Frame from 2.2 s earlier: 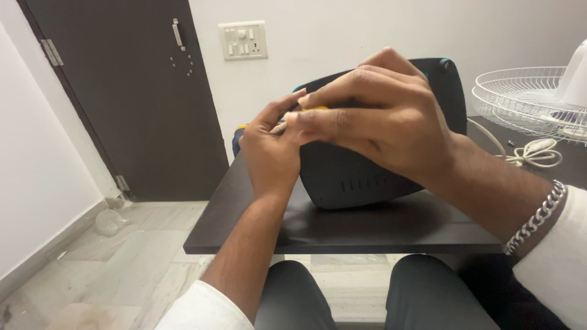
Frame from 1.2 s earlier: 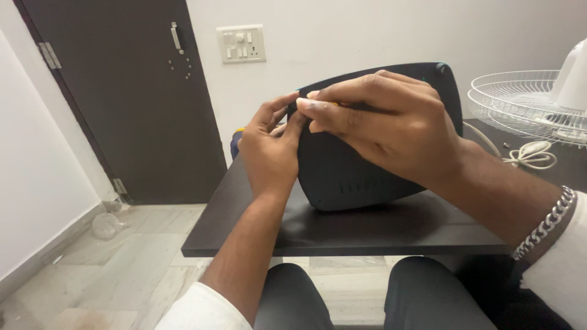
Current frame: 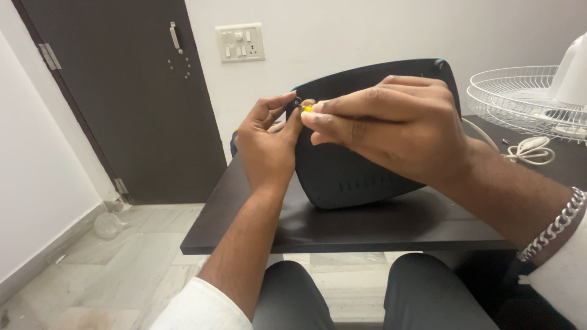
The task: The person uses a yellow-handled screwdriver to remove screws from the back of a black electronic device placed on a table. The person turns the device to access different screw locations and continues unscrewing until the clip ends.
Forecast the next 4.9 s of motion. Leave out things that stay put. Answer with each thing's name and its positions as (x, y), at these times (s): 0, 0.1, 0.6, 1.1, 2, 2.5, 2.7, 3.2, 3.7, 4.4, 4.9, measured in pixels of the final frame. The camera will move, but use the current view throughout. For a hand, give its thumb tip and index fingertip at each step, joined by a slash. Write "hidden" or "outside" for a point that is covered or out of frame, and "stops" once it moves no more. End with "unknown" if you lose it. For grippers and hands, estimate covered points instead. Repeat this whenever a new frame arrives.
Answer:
yellow-handled screwdriver: (310, 109) (310, 110) (312, 104) (314, 101) (317, 97) (301, 123) (308, 119) (311, 120) (315, 122) (351, 132) (375, 138)
right hand: (318, 142)/(317, 122) (321, 144)/(320, 123) (312, 144)/(311, 118) (315, 136)/(293, 108) (314, 129)/(307, 112) (309, 147)/(295, 136) (304, 149)/(291, 143) (308, 136)/(292, 111) (312, 146)/(301, 135) (320, 143)/(301, 121) (361, 165)/(363, 128)

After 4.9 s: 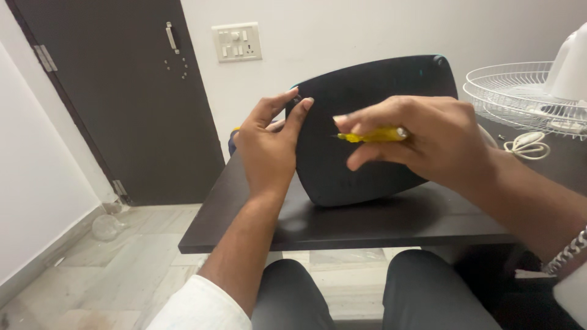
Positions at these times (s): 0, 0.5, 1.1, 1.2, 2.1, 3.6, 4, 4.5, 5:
black fan base: (372, 130) (357, 130) (358, 124) (356, 123) (357, 126) (396, 106) (396, 108) (396, 108) (392, 113)
yellow-handled screwdriver: (371, 136) (561, 130) (554, 168) (548, 168) (440, 185) (373, 170) (371, 169) (367, 166) (365, 168)
black rubber foot with screw: hidden (517, 166) (518, 170) (515, 168) (407, 193) (335, 177) (332, 178) stops
black rubber foot with screw: (297, 99) (279, 97) (288, 96) (285, 95) (282, 94) (322, 63) (323, 65) (321, 66) (318, 72)
left hand: (307, 100)/(296, 93) (295, 92)/(275, 90) (387, 88)/(380, 67) (387, 92)/(380, 69) (294, 177)/(292, 156) (327, 159)/(326, 148) (329, 160)/(326, 149) (328, 161)/(324, 150) (328, 165)/(324, 153)
right hand: (357, 163)/(359, 125) (511, 133)/(509, 126) (530, 181)/(519, 164) (527, 179)/(522, 165) (414, 203)/(412, 191) (346, 180)/(345, 174) (340, 179)/(344, 170) (337, 174)/(343, 173) (334, 180)/(340, 173)

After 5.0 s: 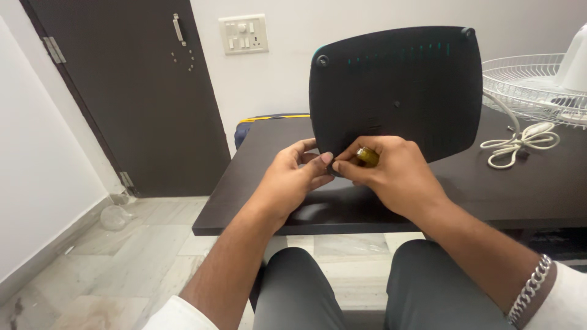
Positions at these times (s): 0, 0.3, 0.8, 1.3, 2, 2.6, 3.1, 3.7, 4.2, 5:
black fan base: (395, 101) (394, 100) (395, 102) (390, 101) (394, 115) (392, 116) (391, 117) stops
yellow-handled screwdriver: (368, 156) (368, 157) (367, 164) (377, 161) (428, 159) (394, 204) (388, 208) (383, 210) (379, 207) (354, 212)
black rubber foot with screw: (331, 167) (332, 168) (333, 169) (336, 169) (340, 181) (338, 181) (337, 181) (337, 182) (335, 182) hidden
black rubber foot with screw: (322, 60) (320, 61) (322, 62) (314, 66) (318, 84) (317, 84) (317, 84) (316, 84) stops
left hand: (331, 153)/(327, 143) (330, 153)/(326, 144) (330, 154)/(326, 144) (326, 154)/(321, 144) (342, 190)/(323, 141) (341, 192)/(324, 144) (336, 186)/(328, 145) (335, 187)/(326, 144) (334, 190)/(294, 138) (334, 188)/(336, 179)
right hand: (337, 167)/(343, 161) (338, 169)/(342, 163) (340, 171)/(346, 168) (349, 167)/(352, 154) (403, 145)/(388, 143) (375, 208)/(378, 195) (367, 206)/(377, 201) (363, 208)/(374, 203) (358, 205)/(372, 196) (336, 224)/(343, 197)

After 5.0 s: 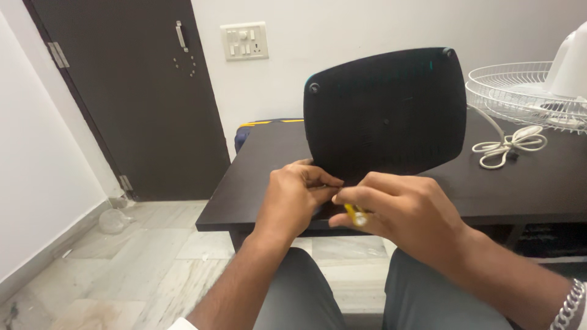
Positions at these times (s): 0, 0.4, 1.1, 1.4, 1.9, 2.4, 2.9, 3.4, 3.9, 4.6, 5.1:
black fan base: (385, 120) (387, 121) (388, 120) (389, 121) (385, 120) (395, 98) (392, 95) (376, 86) (380, 88) (392, 97) (380, 92)
yellow-handled screwdriver: (354, 213) (343, 218) (343, 210) (350, 211) (350, 207) (343, 159) stops
black rubber foot with screw: hidden hidden hidden (338, 185) (334, 183) (335, 170) (337, 157) (331, 155) stops
black rubber foot with screw: (314, 88) (316, 89) (316, 88) (316, 90) (312, 89) (324, 57) (320, 55) (299, 59) (304, 59) (321, 59) (305, 61)
left hand: (334, 190)/(336, 182) (335, 192)/(336, 182) (337, 193)/(339, 181) (336, 198)/(334, 181) (328, 162)/(326, 158) (334, 135)/(337, 137) (329, 132)/(332, 135) (319, 129)/(322, 136) (324, 131)/(320, 137) (331, 137)/(330, 140) (323, 133)/(316, 139)
right hand: (337, 224)/(343, 198) (352, 232)/(327, 231) (353, 240)/(331, 240) (358, 241)/(341, 244) (363, 237)/(342, 234) (342, 184)/(335, 170) (352, 169)/(351, 152) (357, 180)/(342, 168) (357, 179)/(346, 166) (354, 175)/(343, 168) (354, 184)/(344, 170)

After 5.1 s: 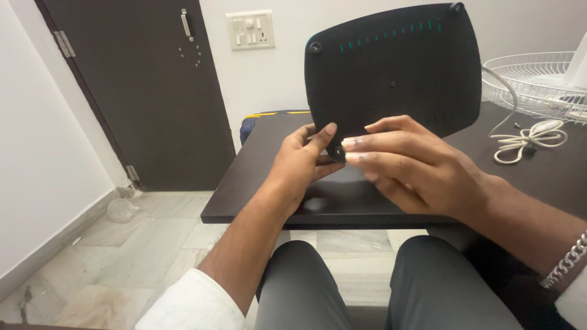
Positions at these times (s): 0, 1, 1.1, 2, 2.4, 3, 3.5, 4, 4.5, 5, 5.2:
left hand: (331, 124)/(324, 130) (328, 124)/(318, 132) (330, 124)/(320, 130) (335, 125)/(326, 132) (332, 123)/(327, 131) (331, 123)/(321, 131) (332, 125)/(332, 134) (338, 127)/(337, 132) (334, 123)/(333, 133) stops
right hand: (364, 176)/(354, 162) (365, 167)/(352, 159) (361, 169)/(353, 158) (362, 177)/(348, 172) (365, 171)/(355, 153) (365, 175)/(351, 159) (374, 163)/(352, 148) (359, 172)/(346, 158) (365, 173)/(374, 154) (368, 168)/(365, 146) (366, 166)/(369, 143)

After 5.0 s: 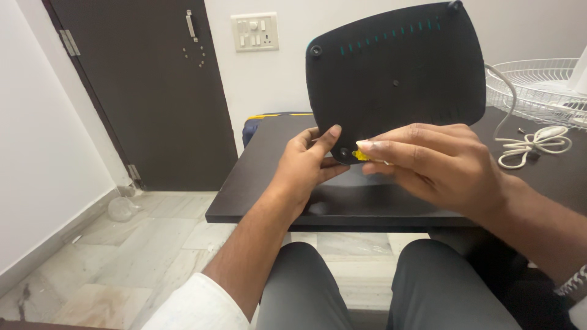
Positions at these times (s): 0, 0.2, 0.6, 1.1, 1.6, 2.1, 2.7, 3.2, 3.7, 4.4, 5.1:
black fan base: (395, 82) (395, 80) (397, 81) (400, 76) (400, 75) (402, 75) (403, 76) (402, 76) (401, 76) (399, 85) (403, 95)
yellow-handled screwdriver: (366, 157) (365, 156) (399, 158) (409, 141) (405, 144) (407, 146) (408, 144) (411, 141) (410, 142) (367, 153) (377, 159)
black rubber foot with screw: (345, 152) (343, 151) (349, 152) (354, 145) (356, 145) (357, 145) (358, 146) (359, 145) (358, 146) (355, 152) (352, 157)
black rubber foot with screw: (316, 50) (315, 49) (317, 51) (322, 44) (324, 44) (325, 44) (326, 46) (327, 45) (325, 45) (326, 53) (338, 51)
left hand: (336, 125)/(335, 135) (335, 125)/(332, 133) (340, 126)/(341, 133) (346, 117)/(343, 129) (348, 117)/(347, 128) (349, 117)/(341, 127) (349, 118)/(349, 128) (350, 117)/(348, 129) (349, 120)/(345, 130) (347, 124)/(344, 133) (351, 133)/(340, 135)
right hand: (369, 171)/(368, 148) (368, 169)/(371, 145) (406, 170)/(419, 147) (397, 158)/(391, 134) (391, 158)/(389, 138) (400, 153)/(399, 141) (395, 151)/(399, 140) (397, 149)/(399, 140) (395, 151)/(400, 140) (414, 167)/(404, 155) (379, 160)/(383, 175)

